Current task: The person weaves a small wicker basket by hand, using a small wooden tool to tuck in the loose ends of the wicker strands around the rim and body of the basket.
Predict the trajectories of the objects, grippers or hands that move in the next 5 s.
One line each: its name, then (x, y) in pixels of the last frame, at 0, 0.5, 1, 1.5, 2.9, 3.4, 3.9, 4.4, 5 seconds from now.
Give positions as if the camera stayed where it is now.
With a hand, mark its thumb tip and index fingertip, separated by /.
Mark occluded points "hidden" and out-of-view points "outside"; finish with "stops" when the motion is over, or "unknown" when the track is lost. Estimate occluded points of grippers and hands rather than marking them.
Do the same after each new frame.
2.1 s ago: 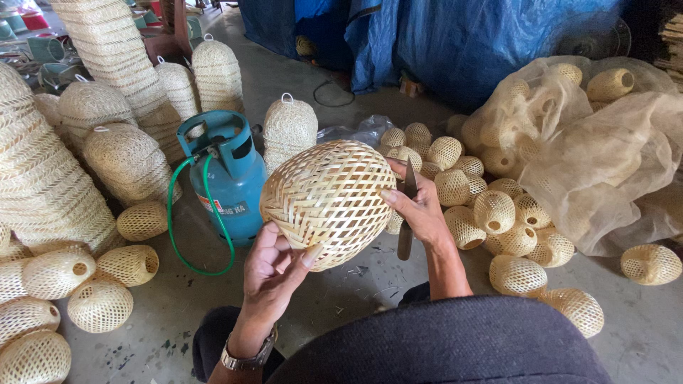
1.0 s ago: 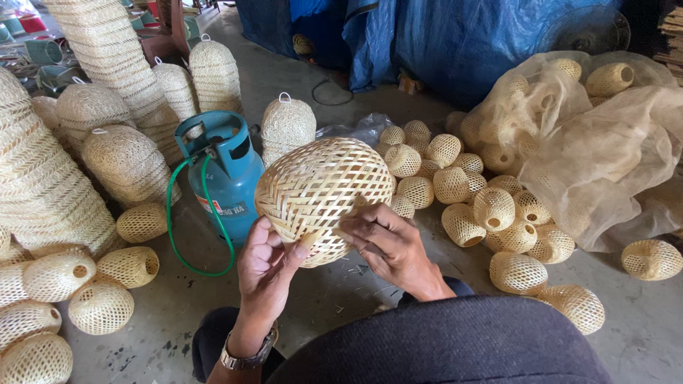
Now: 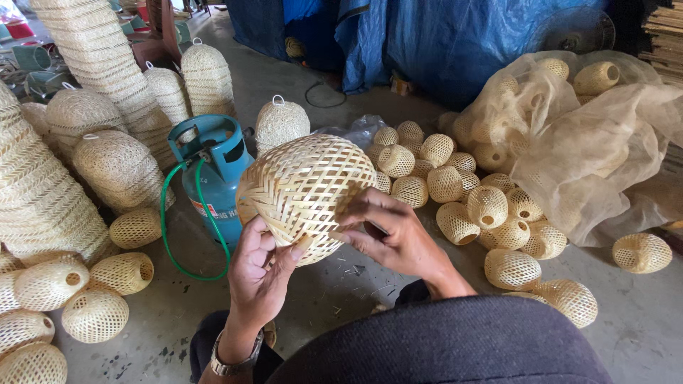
wooden-handled knife: hidden hidden hidden (373, 233) hidden hidden (389, 221) hidden hidden
left hand: (299, 247)/(286, 211) (300, 247)/(287, 210) (295, 247)/(282, 211) (296, 244)/(283, 211) (296, 243)/(279, 210) (261, 231)/(264, 206) (288, 234)/(280, 206) (290, 236)/(282, 202) (284, 237)/(286, 212)
right hand: (344, 240)/(341, 229) (338, 239)/(338, 228) (338, 243)/(331, 230) (335, 247)/(324, 226) (331, 249)/(318, 230) (366, 205)/(365, 197) (371, 198)/(372, 170) (345, 234)/(345, 206) (328, 263)/(315, 229)

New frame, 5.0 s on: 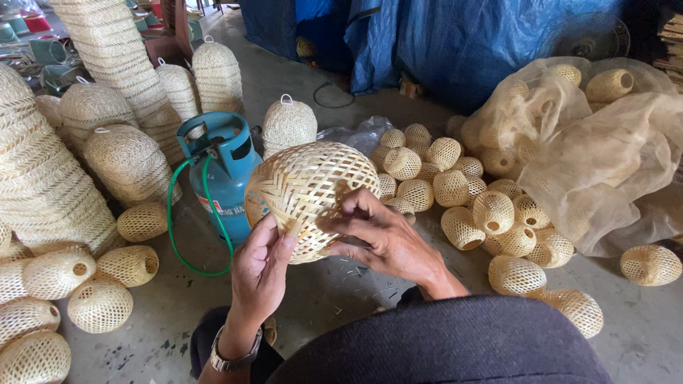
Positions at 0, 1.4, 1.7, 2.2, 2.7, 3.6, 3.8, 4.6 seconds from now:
woven wicker basket: (312, 199) (313, 208) (321, 209) (315, 204) (317, 193) (325, 193) (328, 194) (318, 198)
wooden-handled knife: hidden (409, 203) (402, 225) (390, 221) (384, 233) (390, 224) (393, 222) (388, 230)
left hand: (289, 235)/(293, 211) (273, 227)/(277, 208) (290, 231)/(291, 211) (304, 235)/(292, 197) (317, 242)/(300, 206) (302, 228)/(302, 222) (310, 245)/(309, 234) (313, 241)/(310, 226)
right hand: (332, 262)/(321, 228) (375, 197)/(384, 177) (379, 192)/(374, 176) (372, 190)/(366, 171) (365, 220)/(368, 172) (383, 218)/(373, 178) (385, 210)/(376, 174) (390, 213)/(365, 183)

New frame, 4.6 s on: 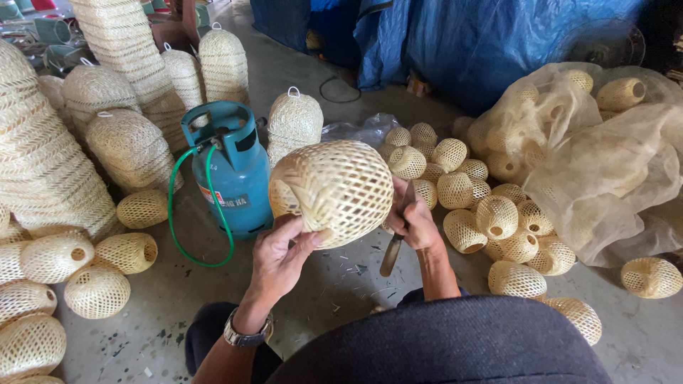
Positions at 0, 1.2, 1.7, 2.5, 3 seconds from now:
woven wicker basket: (331, 193) (350, 194) (350, 201) (332, 222) (327, 223)
wooden-handled knife: (399, 228) (367, 259) (350, 269) (411, 250) hidden
left hand: (324, 236)/(322, 221) (370, 242)/(359, 209) (358, 255)/(323, 182) (300, 224)/(292, 187) (301, 219)/(278, 178)
right hand: (403, 211)/(378, 180) (406, 195)/(376, 189) (377, 199)/(357, 190) (380, 222)/(369, 187) (355, 231)/(361, 182)

